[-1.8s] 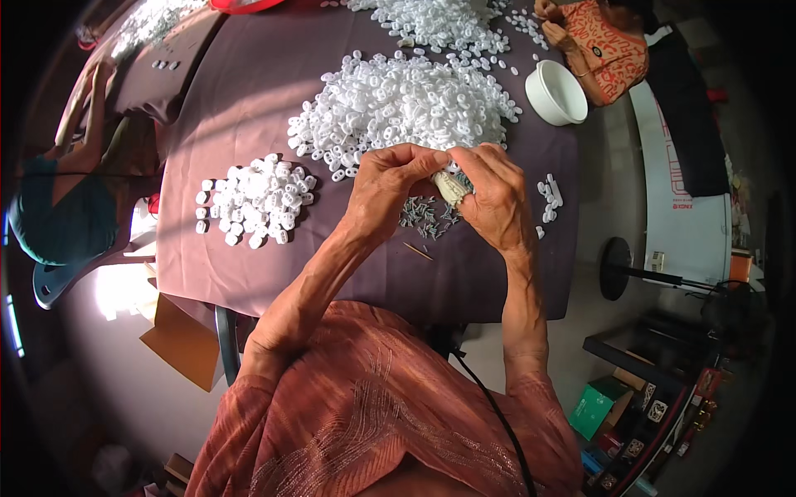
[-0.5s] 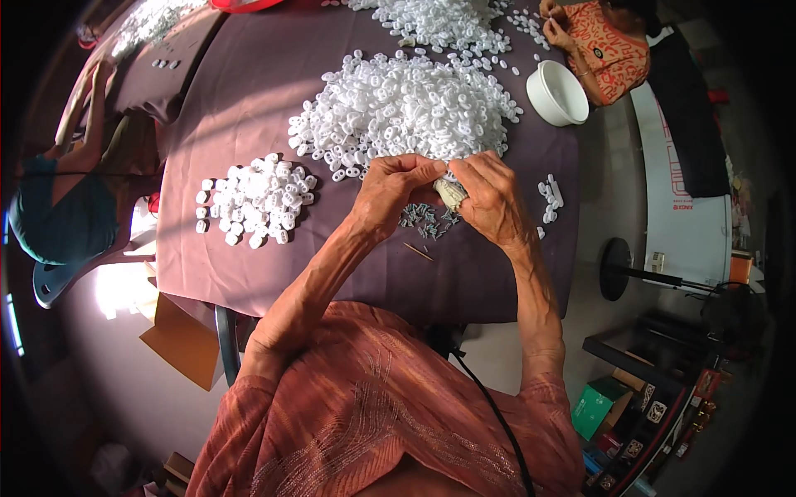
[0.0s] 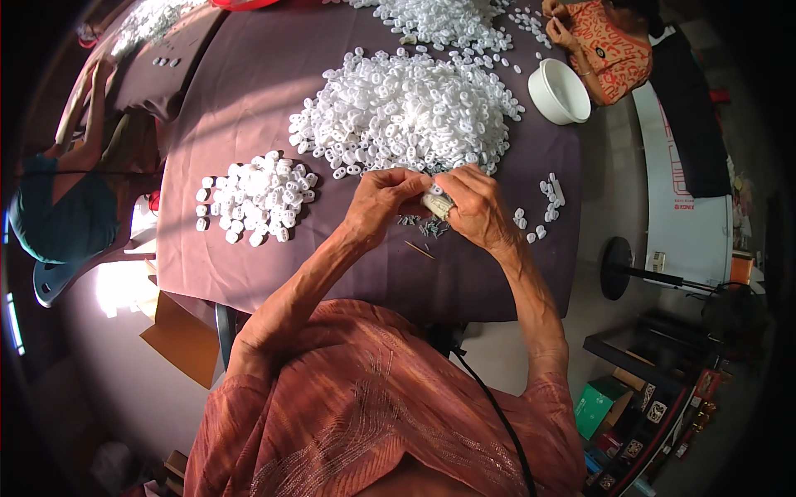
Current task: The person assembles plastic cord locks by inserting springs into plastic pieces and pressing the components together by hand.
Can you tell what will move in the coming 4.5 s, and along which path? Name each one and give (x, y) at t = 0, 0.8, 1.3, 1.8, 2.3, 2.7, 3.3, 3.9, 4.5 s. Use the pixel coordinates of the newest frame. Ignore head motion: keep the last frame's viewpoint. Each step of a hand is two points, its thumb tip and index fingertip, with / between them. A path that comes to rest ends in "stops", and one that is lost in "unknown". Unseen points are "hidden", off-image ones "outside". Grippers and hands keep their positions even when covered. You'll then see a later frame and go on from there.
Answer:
left hand: (426, 178)/(432, 187) (266, 187)/(262, 185) (365, 206)/(364, 198) (387, 205)/(387, 196) (405, 215)/(405, 225) (412, 193)/(410, 185) (413, 189)/(412, 186) (423, 186)/(422, 180) (427, 160)/(423, 149)
right hand: (450, 197)/(440, 181) (422, 174)/(408, 163) (432, 181)/(421, 175) (422, 187)/(415, 180) (418, 222)/(416, 213) (451, 222)/(442, 211) (444, 217)/(438, 208) (456, 207)/(450, 195) (464, 195)/(448, 175)

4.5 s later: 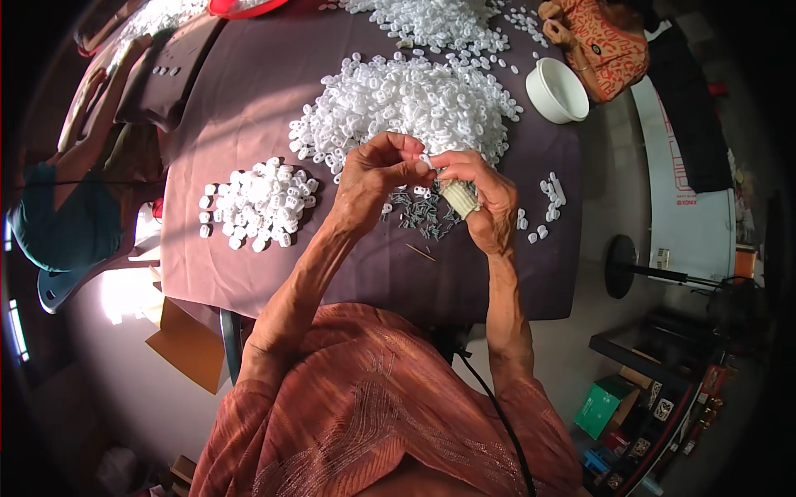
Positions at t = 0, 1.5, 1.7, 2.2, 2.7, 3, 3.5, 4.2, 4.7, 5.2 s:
white plastic cord lock plunger: (425, 160) (440, 172) (441, 174) (442, 173) (419, 154) (391, 125) (380, 106) (386, 124) (423, 148) (425, 151)
white plastic cord lock housing: hidden hidden hidden hidden (386, 207) (386, 207) (386, 207) (428, 173) (461, 155) (447, 148)
small metal spring: hidden (449, 178) (449, 180) (447, 178) (428, 160) hidden hidden hidden hidden hidden
left hand: (425, 163)/(421, 152) (439, 177)/(444, 174) (440, 177)/(443, 175) (442, 178)/(442, 174) (418, 156)/(420, 153) (390, 127)/(395, 117) (378, 110)/(384, 102) (391, 127)/(393, 123) (428, 150)/(428, 146) (432, 152)/(432, 151)
right hand: (462, 196)/(446, 177) (466, 186)/(461, 169) (469, 187)/(463, 171) (463, 186)/(457, 168) (468, 168)/(456, 154) (441, 180)/(430, 171) (407, 199)/(396, 192) (433, 180)/(428, 163) (479, 165)/(466, 141) (473, 169)/(460, 143)

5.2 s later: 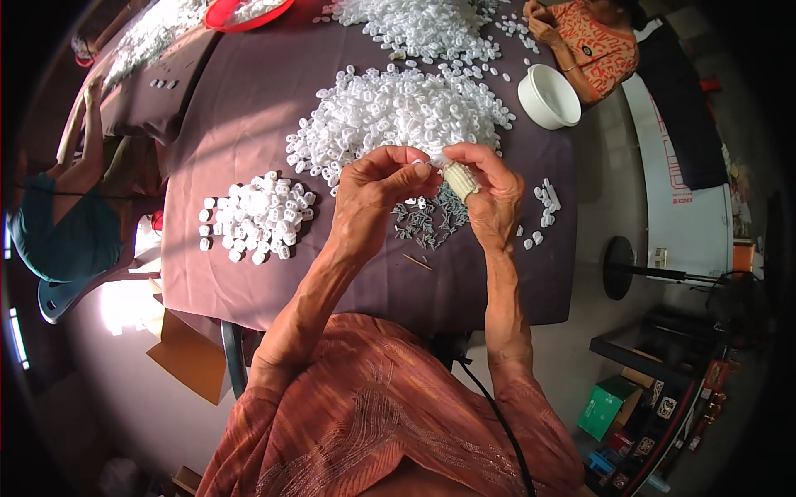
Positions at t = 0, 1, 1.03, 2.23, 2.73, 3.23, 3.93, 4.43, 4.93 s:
white plastic cord lock plunger: (418, 163) (432, 165) (432, 165) (435, 168) hidden hidden hidden hidden hidden
left hand: (425, 164)/(425, 162) (439, 168)/(441, 169) (440, 168)/(442, 169) (442, 172)/(442, 174) (444, 173)/(440, 174) (442, 173)/(441, 166) (435, 175)/(436, 165) (431, 172)/(433, 167) (421, 153)/(430, 165)
right hand: (466, 178)/(452, 153) (472, 170)/(465, 146) (472, 169)/(465, 146) (472, 174)/(461, 147) (465, 175)/(457, 153) (462, 174)/(455, 156) (468, 180)/(450, 155) (463, 183)/(447, 157) (448, 182)/(443, 149)

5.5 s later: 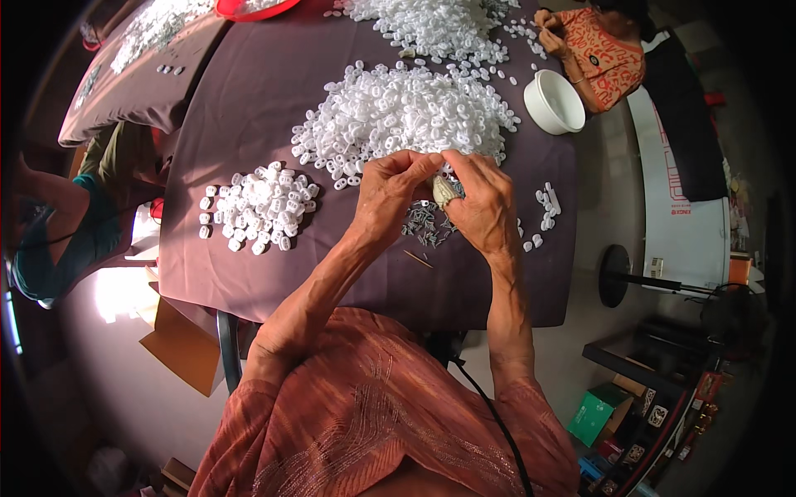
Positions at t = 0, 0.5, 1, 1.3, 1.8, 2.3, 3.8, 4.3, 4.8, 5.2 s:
white plastic cord lock housing: (445, 168) (445, 172) (444, 176) (444, 176) (445, 176) (447, 183) (446, 186) (446, 176) stops
left hand: (435, 155)/(441, 167) (436, 158)/(441, 168) (437, 163)/(439, 172) (434, 164)/(438, 174) (433, 165)/(437, 173) (436, 171)/(441, 179) (439, 175)/(443, 184) (435, 170)/(442, 175) (440, 179)/(442, 182) (437, 181)/(438, 185)
right hand: (451, 184)/(447, 152) (452, 186)/(447, 156) (455, 186)/(448, 165) (455, 186)/(452, 173) (454, 185)/(453, 172) (462, 193)/(464, 186) (464, 192)/(459, 182) (462, 182)/(454, 175) (464, 181)/(456, 171) (460, 180)/(451, 178)

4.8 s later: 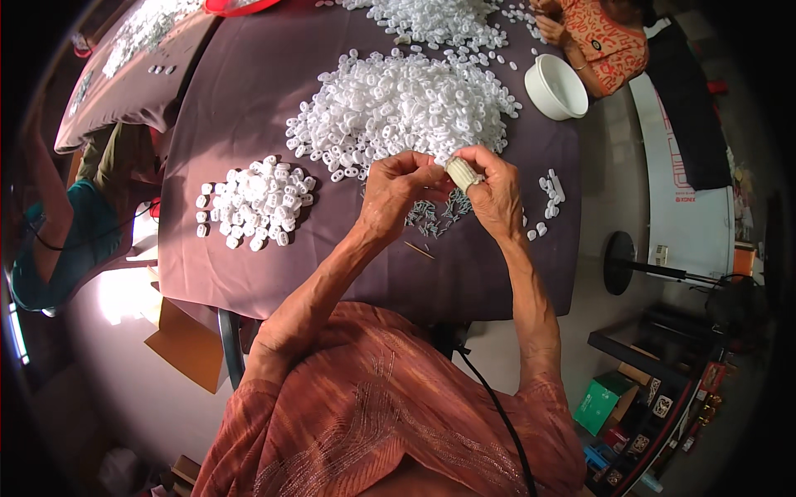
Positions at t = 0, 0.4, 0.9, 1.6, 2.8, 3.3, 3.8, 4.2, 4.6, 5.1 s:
white plastic cord lock housing: (442, 159) (440, 163) (445, 162) (436, 167) (425, 179) (422, 177) (427, 175) stops
left hand: (440, 168)/(441, 171) (436, 170)/(437, 174) (440, 170)/(442, 172) (432, 168)/(428, 171) (414, 165)/(418, 176) (406, 165)/(413, 173) (414, 170)/(420, 181) stops
right hand: (464, 169)/(456, 159) (460, 169)/(451, 167) (466, 172)/(451, 166) (456, 176)/(447, 171) (444, 181)/(431, 182) (441, 179)/(427, 172) (447, 177)/(435, 172) stops

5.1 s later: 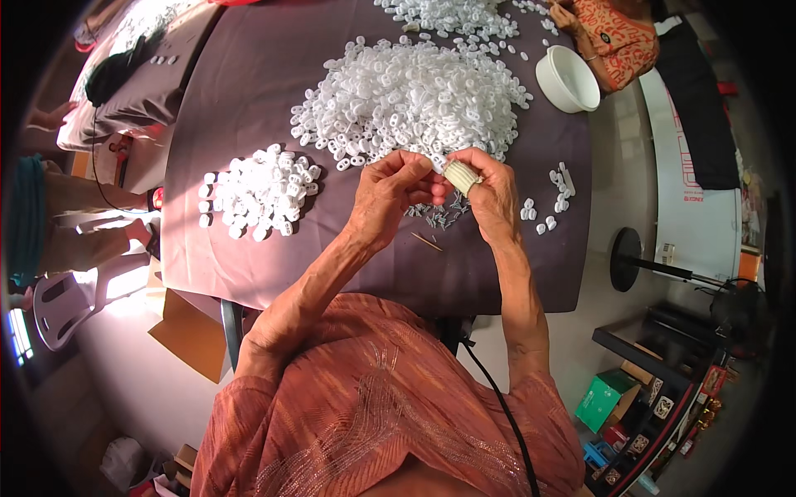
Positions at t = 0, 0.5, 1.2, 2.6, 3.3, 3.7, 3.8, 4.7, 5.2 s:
white plastic cord lock housing: (439, 164) (469, 171) (494, 179) (285, 193) hidden hidden hidden hidden hidden
white plastic cord lock plunger: hidden hidden hidden hidden (422, 180) (405, 170) (408, 169) (440, 155) (466, 144)
left hand: (422, 159)/(428, 167) (451, 158)/(465, 168) (470, 156)/(488, 170) (283, 186)/(278, 185) (405, 185)/(404, 181) (397, 166)/(399, 172) (386, 160)/(389, 167) (375, 157)/(381, 161) (458, 147)/(461, 146)
right hand: (453, 171)/(441, 165) (487, 170)/(476, 167) (493, 196)/(510, 159) (454, 182)/(443, 171) (430, 177)/(427, 174) (429, 185)/(423, 174) (428, 197)/(421, 188) (402, 203)/(405, 203) (498, 152)/(484, 132)

